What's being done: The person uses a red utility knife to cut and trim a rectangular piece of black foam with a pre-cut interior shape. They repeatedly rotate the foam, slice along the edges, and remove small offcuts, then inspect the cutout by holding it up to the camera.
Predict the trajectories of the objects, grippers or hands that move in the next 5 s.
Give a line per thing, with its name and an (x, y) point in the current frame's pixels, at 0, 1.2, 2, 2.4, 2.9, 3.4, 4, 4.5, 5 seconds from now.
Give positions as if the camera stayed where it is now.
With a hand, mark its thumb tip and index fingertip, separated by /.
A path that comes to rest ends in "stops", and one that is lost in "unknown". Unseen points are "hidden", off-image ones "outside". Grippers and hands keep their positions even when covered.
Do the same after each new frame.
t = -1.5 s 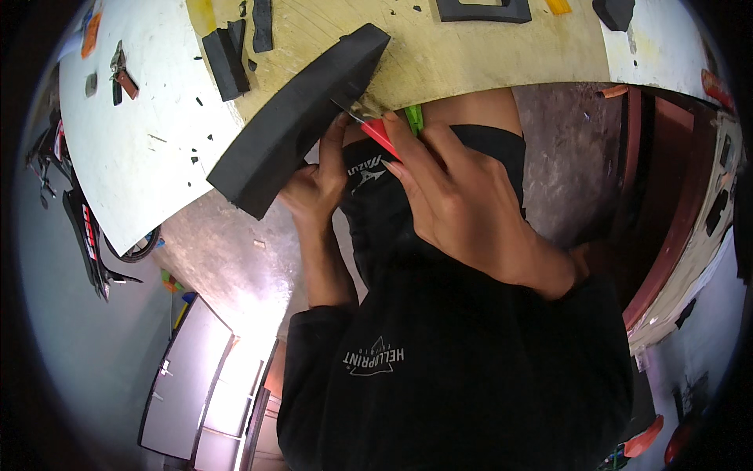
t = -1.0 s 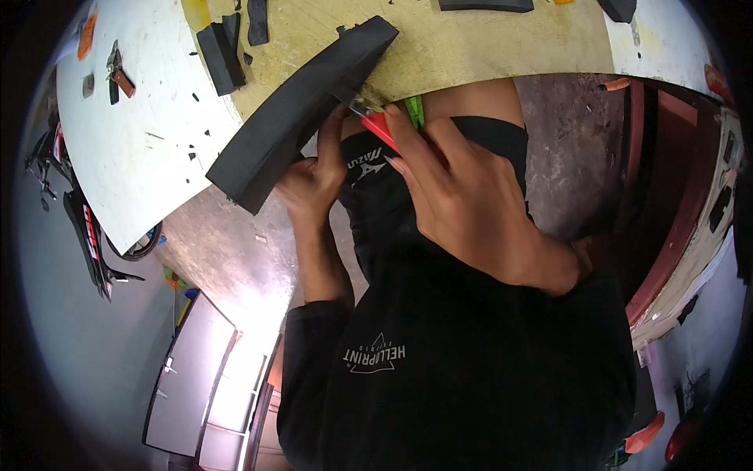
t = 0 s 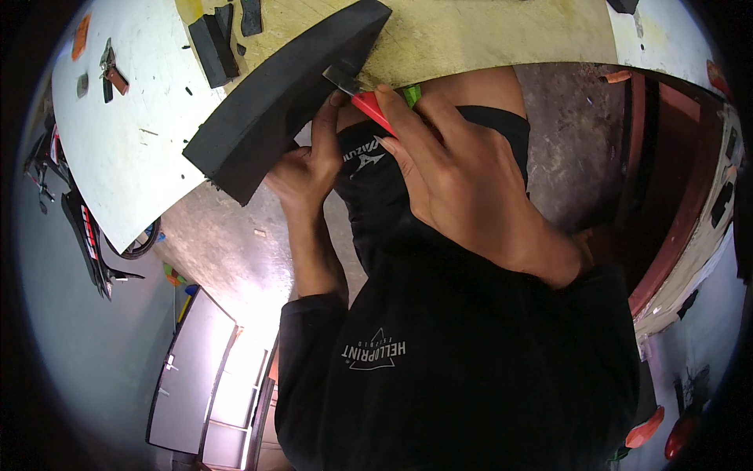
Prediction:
large black foam block with cutout: (284, 94) (292, 93) (281, 88) (289, 88) (285, 91) (299, 92) (304, 89) (293, 78) (298, 81)
red utility knife: (374, 112) (392, 122) (384, 111) (391, 115) (388, 115) (391, 118) (396, 116) (427, 112) (394, 120)
left hand: (337, 92)/(317, 80) (334, 92)/(314, 77) (332, 91)/(303, 72) (335, 94)/(307, 74) (336, 95)/(306, 72) (339, 92)/(319, 77) (335, 92)/(320, 73) (338, 90)/(312, 68) (339, 89)/(318, 73)
right hand: (400, 152)/(392, 95) (413, 158)/(404, 103) (411, 150)/(401, 95) (414, 151)/(404, 95) (413, 152)/(403, 98) (413, 153)/(403, 100) (415, 150)/(406, 95) (432, 145)/(434, 92) (410, 149)/(407, 101)

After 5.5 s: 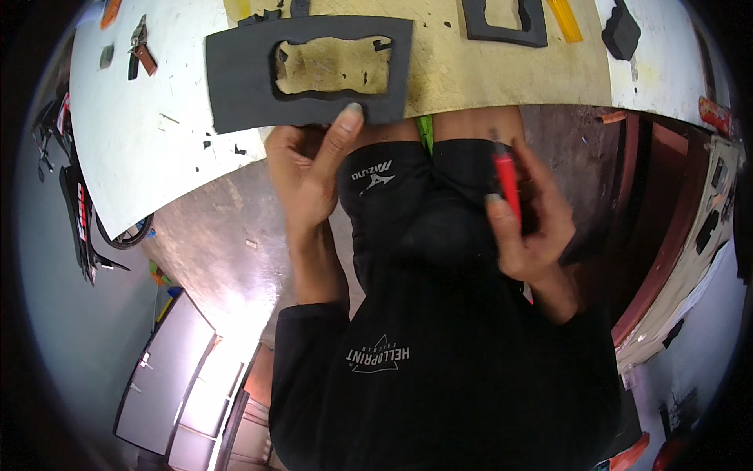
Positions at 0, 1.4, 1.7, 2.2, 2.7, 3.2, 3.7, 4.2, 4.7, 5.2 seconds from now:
large black foam block with cutout: (311, 72) (370, 60) (349, 68) (332, 72) (349, 69) (356, 71) (377, 82) (430, 116) (440, 117) (442, 120)
red utility knife: (506, 179) (550, 75) (596, 53) outside (570, 0) stops
yellow lighter: (564, 16) (564, 16) (564, 16) (564, 16) (564, 40) (565, 45) (542, 105) (444, 186) (440, 191) (435, 199)
left hand: (351, 115)/(345, 102) (352, 106)/(347, 78) (344, 117)/(320, 87) (320, 130)/(308, 88) (313, 124)/(316, 79) (315, 119)/(319, 77) (326, 120)/(335, 80) (375, 135)/(383, 96) (389, 139)/(390, 96) (389, 137)/(392, 96)
right hand: (490, 193)/(513, 143) (525, 95)/(537, 71) (586, 67)/(607, 51) (556, 14)/outside (544, 46)/(548, 37) (564, 51)/(576, 36) (534, 111)/(529, 100) (430, 171)/(426, 178) (433, 170)/(403, 169) (432, 170)/(401, 191)

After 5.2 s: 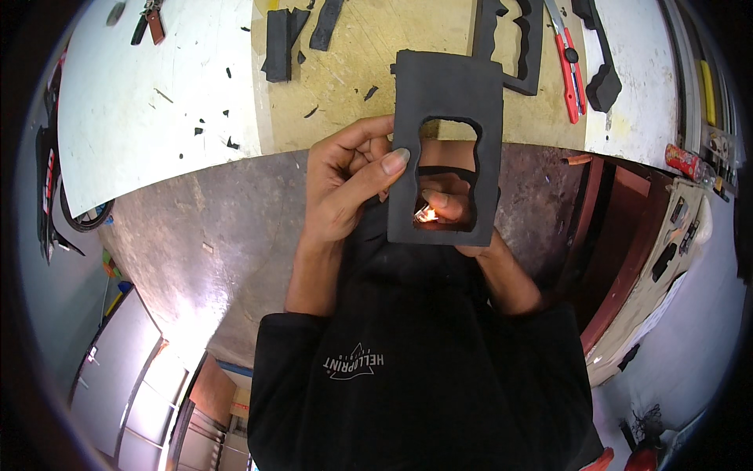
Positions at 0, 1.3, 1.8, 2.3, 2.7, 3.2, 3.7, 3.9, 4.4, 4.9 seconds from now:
large black foam block with cutout: (447, 147) (432, 192) (429, 196) (430, 195) (430, 196) (424, 179) (452, 174) (458, 176) (448, 164) (445, 161)
yellow lighter: (431, 217) (398, 244) (393, 248) (393, 247) (394, 245) (413, 219) (442, 281) (448, 277) (463, 269) (483, 246)
left hand: (399, 155)/(404, 118) (389, 185)/(406, 148) (389, 189)/(410, 153) (390, 189)/(407, 152) (389, 189)/(410, 153) (360, 162)/(403, 137) (380, 145)/(424, 140) (389, 146)/(429, 143) (378, 148)/(422, 130) (373, 142)/(416, 128)
right hand: (431, 190)/(395, 207) (394, 225)/(380, 243) (391, 227)/(383, 248) (390, 224)/(393, 249) (390, 225)/(387, 248) (405, 253)/(397, 230) (394, 259)/(389, 226) (382, 253)/(374, 226) (421, 255)/(434, 223) (415, 239)/(430, 190)

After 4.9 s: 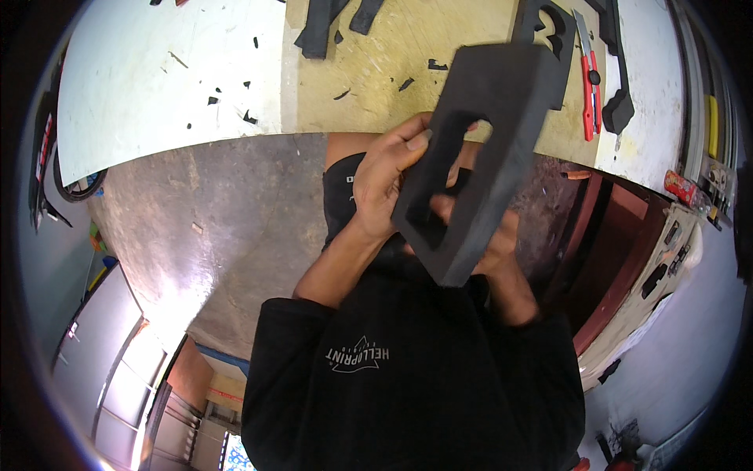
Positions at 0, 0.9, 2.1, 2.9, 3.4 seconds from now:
large black foam block with cutout: (476, 161) (417, 110) (424, 124) (420, 122) (433, 112)
yellow lighter: (506, 249) (535, 212) (530, 224) (525, 230) (527, 223)
left hand: (410, 134)/(449, 126) (403, 211)/(431, 145) (374, 184)/(411, 132) (355, 178)/(413, 138) (380, 148)/(406, 116)
right hand: (432, 237)/(456, 189) (490, 179)/(488, 142) (488, 190)/(503, 148) (482, 200)/(508, 154) (485, 187)/(511, 147)

